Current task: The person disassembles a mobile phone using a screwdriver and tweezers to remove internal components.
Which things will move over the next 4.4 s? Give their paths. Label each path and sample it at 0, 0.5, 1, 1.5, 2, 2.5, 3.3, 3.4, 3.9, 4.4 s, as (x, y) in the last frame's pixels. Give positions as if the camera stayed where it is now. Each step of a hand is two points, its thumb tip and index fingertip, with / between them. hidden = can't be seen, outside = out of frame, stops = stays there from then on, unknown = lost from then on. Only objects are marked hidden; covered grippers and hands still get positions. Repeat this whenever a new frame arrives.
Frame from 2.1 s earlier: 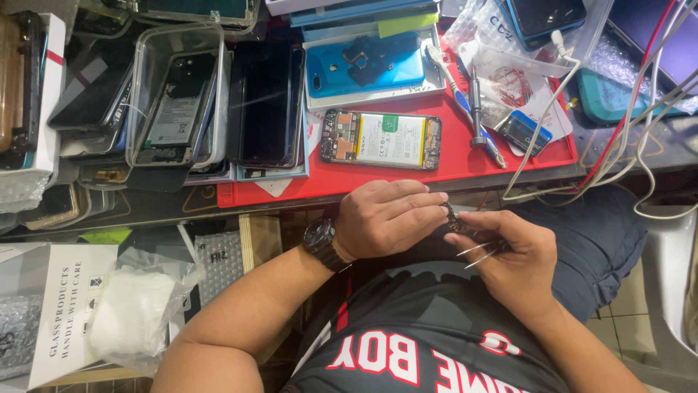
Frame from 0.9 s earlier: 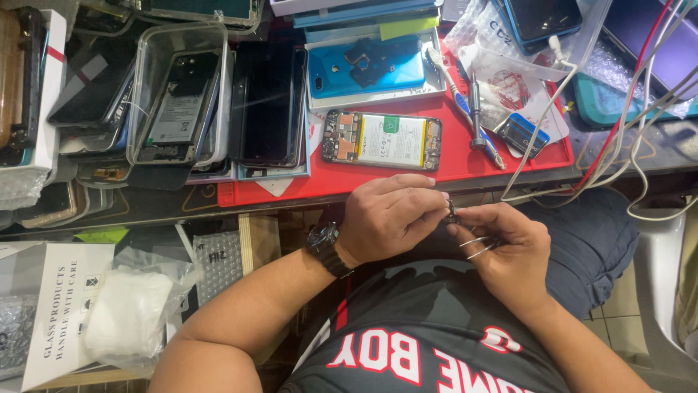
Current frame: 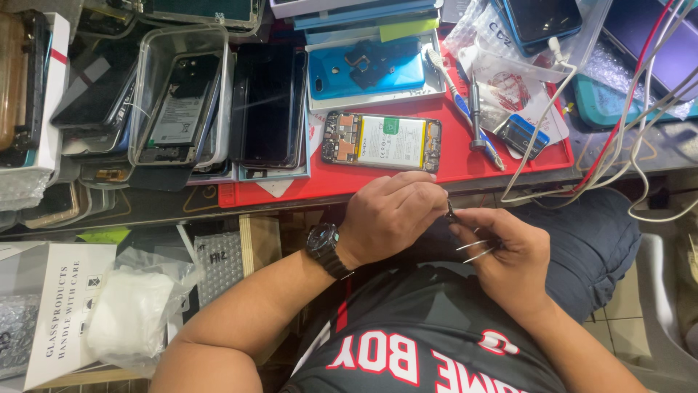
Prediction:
metal tweezers: (481, 248) (489, 246) (486, 249) (482, 246) (487, 244) (489, 245) (479, 248) (479, 248) (496, 232) (492, 230)
left hand: (443, 206)/(436, 202) (430, 214)/(447, 206) (436, 209)/(441, 206) (441, 207)/(438, 202) (432, 212)/(447, 206) (441, 210)/(441, 202) (440, 206)/(435, 204) (439, 207)/(432, 204) (440, 208)/(437, 208) (444, 220)/(440, 218)

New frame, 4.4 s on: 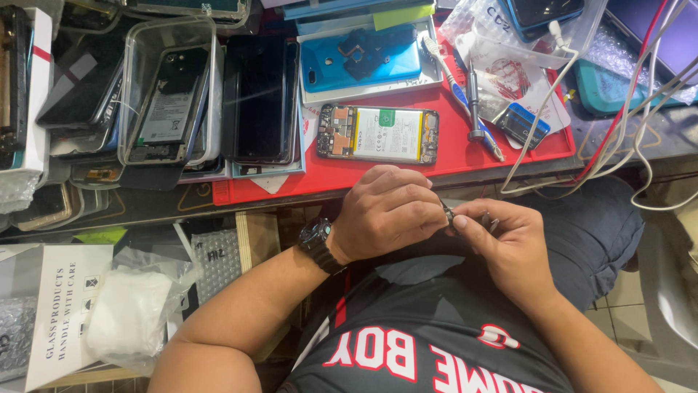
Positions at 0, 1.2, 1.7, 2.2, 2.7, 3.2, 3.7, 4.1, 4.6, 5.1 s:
metal tweezers: (491, 226) (489, 235) (493, 234) (494, 231) (476, 240) (483, 237) (490, 235) (491, 242) (504, 232) (509, 228)
right hand: (458, 221)/(450, 217) (458, 224)/(465, 198) (462, 221)/(458, 206) (463, 219)/(457, 207) (452, 222)/(454, 202) (456, 220)/(465, 195) (461, 214)/(465, 200) (461, 217)/(468, 201) (470, 211)/(467, 209) (477, 207)/(472, 207)

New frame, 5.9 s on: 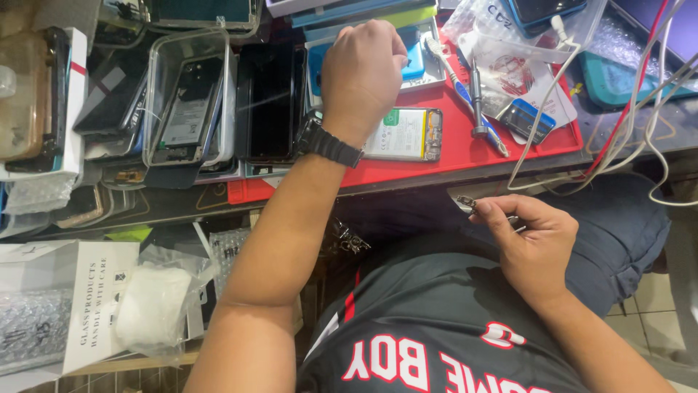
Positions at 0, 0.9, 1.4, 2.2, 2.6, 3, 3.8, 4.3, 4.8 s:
metal tweezers: (516, 225) (529, 234) (506, 263) (462, 272) (477, 225) (470, 236) (473, 241) stops
small phone circuit board: (466, 204) (475, 212) (472, 233) (449, 218) (450, 221) (441, 219) (431, 232) stops
left hand: (403, 58)/(398, 60) (443, 190)/(458, 159) (450, 237)/(452, 226) (449, 236)/(441, 214) (444, 235)/(452, 213) (439, 226)/(446, 211) (444, 237)/(446, 224) (445, 238)/(439, 225) (445, 237)/(439, 227)
right hand: (484, 204)/(481, 203) (494, 211)/(489, 211) (472, 243)/(478, 222) (455, 239)/(462, 232) (476, 238)/(500, 214) (482, 237)/(490, 231) (487, 242)/(491, 234) (487, 244)/(490, 236) (487, 242)/(487, 238)

